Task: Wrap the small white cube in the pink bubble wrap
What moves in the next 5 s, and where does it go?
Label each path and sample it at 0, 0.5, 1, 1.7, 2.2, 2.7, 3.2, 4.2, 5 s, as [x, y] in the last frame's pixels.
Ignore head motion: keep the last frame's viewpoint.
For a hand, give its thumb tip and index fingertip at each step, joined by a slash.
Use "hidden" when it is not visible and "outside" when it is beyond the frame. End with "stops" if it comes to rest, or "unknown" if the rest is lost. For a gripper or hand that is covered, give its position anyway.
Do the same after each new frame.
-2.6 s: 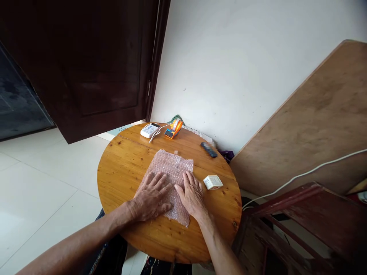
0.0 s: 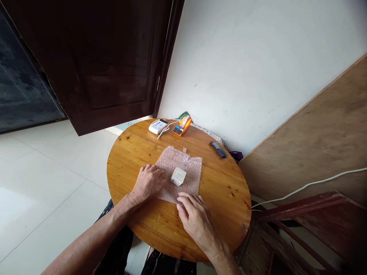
pink bubble wrap sheet: [179, 176] [180, 168] [181, 171] [181, 172] [180, 170] [177, 168] [176, 166] [178, 168] [186, 177]
left hand: [164, 180]/[164, 175] [172, 178]/[173, 177] [177, 174]/[176, 173] [179, 174]/[175, 175] [176, 173]/[175, 173] [176, 173]/[176, 173] [172, 170]/[172, 171] [173, 172]/[171, 173] [179, 181]/[180, 180]
right hand: [180, 205]/[175, 203] [187, 177]/[187, 182] [187, 175]/[187, 179] [186, 175]/[188, 181] [186, 177]/[185, 176] [183, 179]/[181, 176] [175, 182]/[175, 178] [178, 181]/[173, 171] [195, 180]/[197, 174]

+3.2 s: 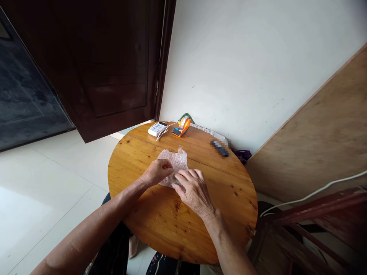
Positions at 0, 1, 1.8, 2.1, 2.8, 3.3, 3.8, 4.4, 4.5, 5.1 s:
pink bubble wrap sheet: [174, 167] [176, 168] [186, 177] [184, 175] [184, 175] [183, 174] [180, 169] [179, 167] [179, 167] [180, 171]
left hand: [171, 170]/[171, 172] [171, 173]/[170, 173] [178, 181]/[180, 180] [179, 182]/[181, 179] [180, 182]/[181, 180] [180, 182]/[181, 179] [182, 183]/[183, 179] [179, 180]/[179, 171] [182, 179]/[179, 173] [177, 182]/[181, 167]
right hand: [174, 182]/[174, 178] [177, 181]/[171, 171] [194, 180]/[197, 174] [188, 177]/[191, 172] [190, 176]/[190, 174] [186, 176]/[189, 172] [184, 170]/[187, 166] [179, 183]/[181, 164] [181, 184]/[181, 164] [189, 172]/[188, 162]

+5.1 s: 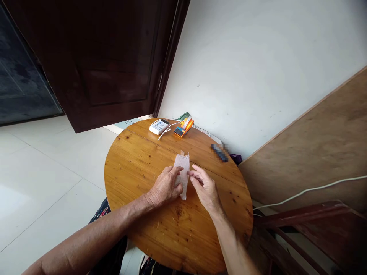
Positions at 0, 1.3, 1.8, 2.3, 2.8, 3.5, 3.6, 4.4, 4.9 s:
pink bubble wrap sheet: [182, 174] [182, 175] [182, 175] [184, 171] [184, 174] [182, 182] [181, 184] [180, 187] [180, 181]
left hand: [178, 185]/[183, 170] [179, 186]/[188, 177] [178, 186]/[186, 179] [178, 185]/[186, 180] [177, 184]/[179, 176] [179, 182]/[178, 175] [180, 183]/[178, 174] [177, 188]/[182, 179] [180, 185]/[182, 174]
right hand: [191, 176]/[191, 165] [187, 169]/[186, 162] [184, 163]/[186, 160] [187, 160]/[190, 161] [187, 169]/[190, 171] [185, 182]/[184, 184] [185, 185]/[182, 188] [186, 188]/[182, 187] [186, 172]/[181, 172]

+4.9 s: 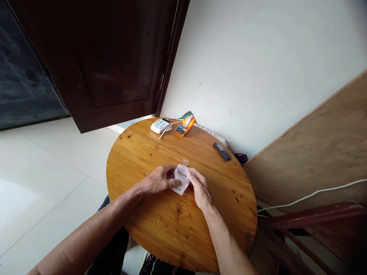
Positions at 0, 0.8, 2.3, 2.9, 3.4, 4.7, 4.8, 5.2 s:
pink bubble wrap sheet: [181, 180] [177, 183] [175, 178] [175, 179] [173, 181] [174, 180] [175, 179] [171, 181]
left hand: [180, 183]/[183, 173] [175, 182]/[176, 175] [173, 171]/[174, 163] [172, 171]/[173, 169] stops
right hand: [187, 170]/[181, 170] [183, 173]/[178, 178] [181, 166]/[177, 169] [181, 168]/[177, 169] [179, 174]/[174, 175] [182, 175]/[180, 177] [188, 172]/[183, 172] [178, 180]/[173, 181]

